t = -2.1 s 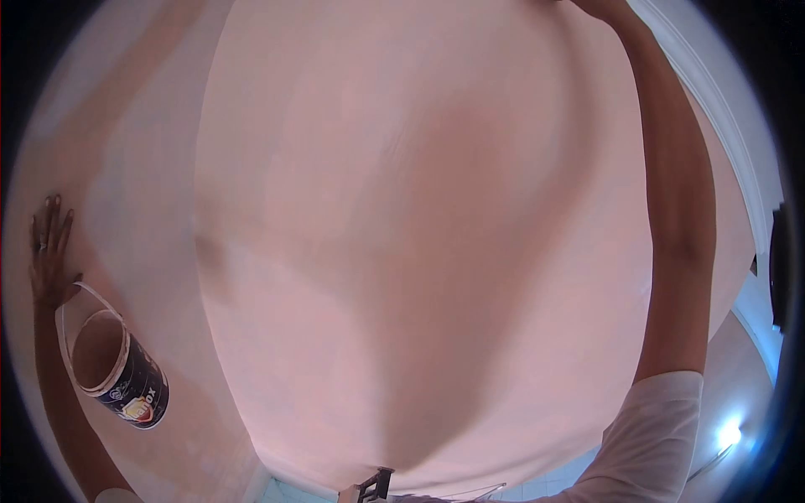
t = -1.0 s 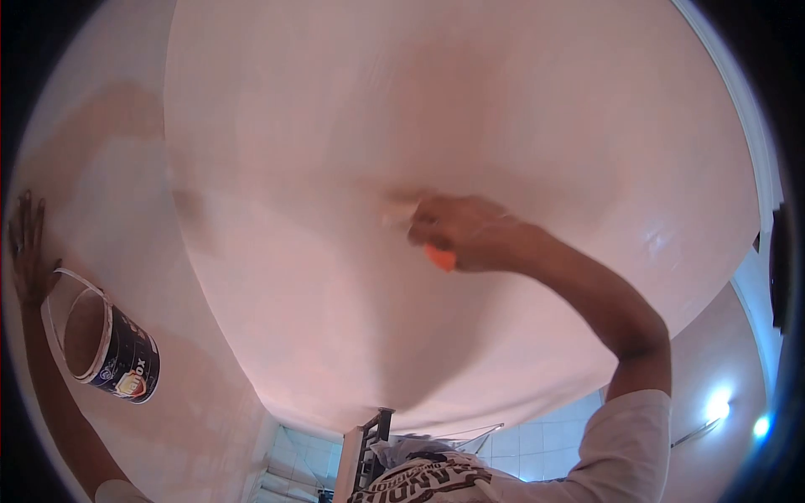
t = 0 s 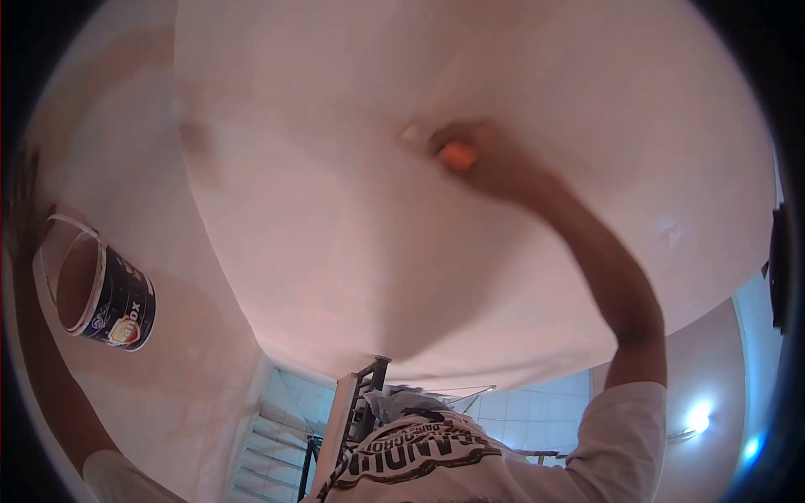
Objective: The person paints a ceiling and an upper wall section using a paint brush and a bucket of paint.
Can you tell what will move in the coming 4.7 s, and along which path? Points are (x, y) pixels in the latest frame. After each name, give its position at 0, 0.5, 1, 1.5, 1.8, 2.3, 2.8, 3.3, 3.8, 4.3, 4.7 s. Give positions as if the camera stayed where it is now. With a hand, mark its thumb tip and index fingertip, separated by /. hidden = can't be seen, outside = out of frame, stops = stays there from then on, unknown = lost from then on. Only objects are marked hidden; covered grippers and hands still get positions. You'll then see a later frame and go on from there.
orange-handled paint brush: (435, 145) (367, 215) (393, 76) (457, 7) (356, 126) (331, 162) (312, 192) (321, 227) (379, 91) (366, 221) (385, 240)
right hand: (447, 159)/(440, 150) (361, 244)/(360, 234) (401, 65)/(408, 56) (417, 2)/outside (346, 158)/(342, 137) outside (308, 204)/(311, 202) (320, 249)/(319, 239) (376, 72)/(374, 56) (378, 235)/(366, 227) (378, 265)/(379, 251)

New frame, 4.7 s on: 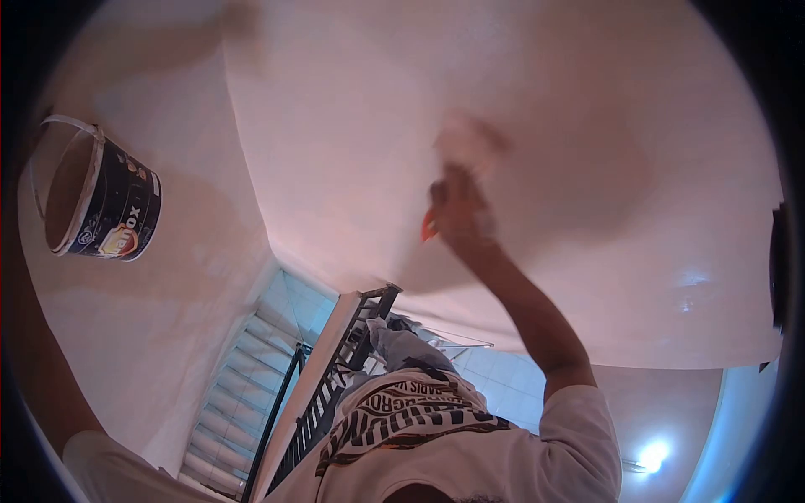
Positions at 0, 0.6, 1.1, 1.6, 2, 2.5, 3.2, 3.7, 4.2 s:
dark-labeled paint bucket: (103, 196) (87, 208) (79, 216) (79, 215) (79, 213) (76, 215) (74, 209) stops
orange-handled paint brush: (455, 176) (521, 25) (34, 194) (70, 207) (48, 193) (66, 129) (86, 128) (80, 130) (149, 25)
right hand: (440, 203)/(445, 186) (571, 55)/(553, 25) (38, 204)/(37, 199) (77, 206)/(71, 207) (50, 203)/(47, 203) (70, 108)/(72, 106) (116, 93)/(116, 92) (115, 98)/(110, 105) (196, 11)/(184, 9)

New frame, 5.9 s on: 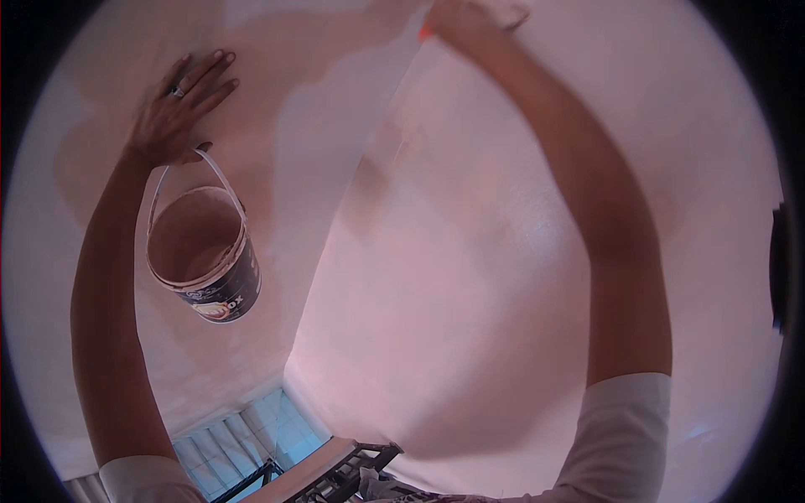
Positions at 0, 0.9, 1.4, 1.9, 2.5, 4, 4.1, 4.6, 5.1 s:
orange-handled paint brush: (459, 23) (374, 127) (337, 183) (399, 77) outside outside outside (395, 57) hidden

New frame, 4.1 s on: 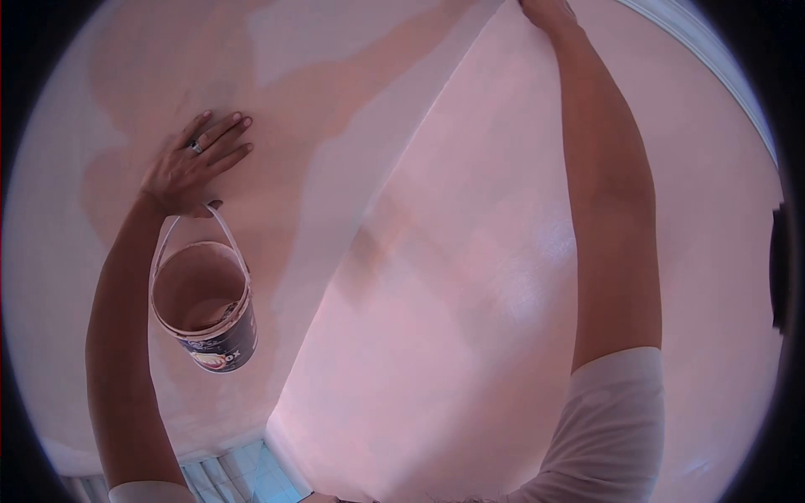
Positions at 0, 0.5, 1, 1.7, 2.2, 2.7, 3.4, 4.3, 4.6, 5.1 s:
orange-handled paint brush: (526, 6) (397, 136) hidden hidden (502, 138) (536, 102) (631, 44) (686, 69) (593, 23) (600, 18)
right hand: outside (405, 138)/(408, 134) (529, 16)/(522, 14) outside/(577, 2) (501, 129)/(498, 127) (546, 111)/(537, 107) (628, 40)/(631, 45) (643, 34)/(650, 39) (588, 6)/(587, 11) (604, 16)/(594, 13)

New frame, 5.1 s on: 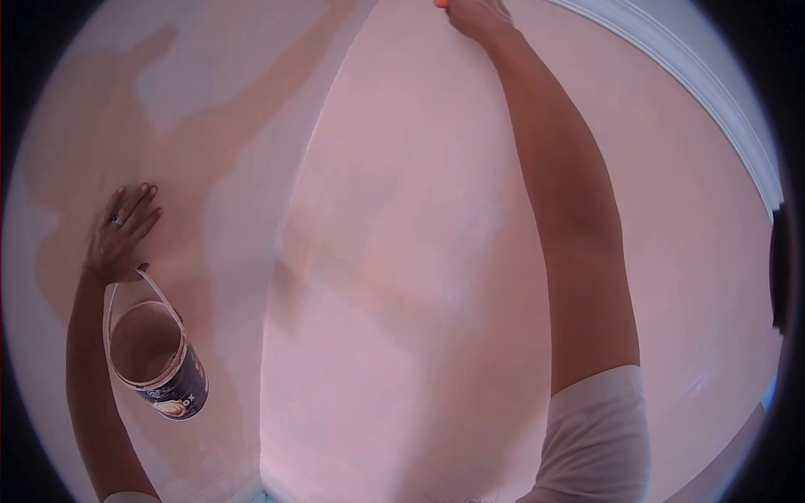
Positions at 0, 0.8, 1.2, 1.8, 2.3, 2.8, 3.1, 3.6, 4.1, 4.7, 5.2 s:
orange-handled paint brush: (448, 4) (590, 27) (645, 47) (581, 27) (520, 18) (477, 12) (450, 10) (405, 11) (379, 30) (353, 53) (279, 244)
right hand: (450, 1)/(442, 1) outside (644, 24)/(646, 26) outside (530, 9)/(527, 11) (577, 12)/(577, 15) outside (409, 9)/(409, 10) (408, 11)/(405, 12) (351, 47)/(360, 47) (266, 242)/(270, 236)

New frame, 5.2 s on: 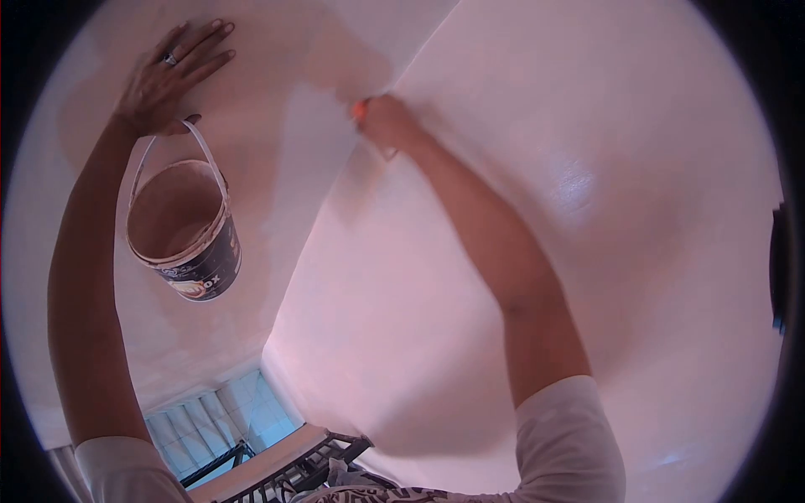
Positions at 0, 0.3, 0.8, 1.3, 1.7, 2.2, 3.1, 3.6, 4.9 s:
dark-labeled paint bucket: (185, 230) (185, 230) (186, 229) (188, 233) (183, 234) (182, 237) (180, 241) (169, 236) (177, 238)
orange-handled paint brush: (374, 126) (349, 162) (318, 211) (328, 242) (337, 267) (351, 241) (448, 88) (173, 216) (205, 176)

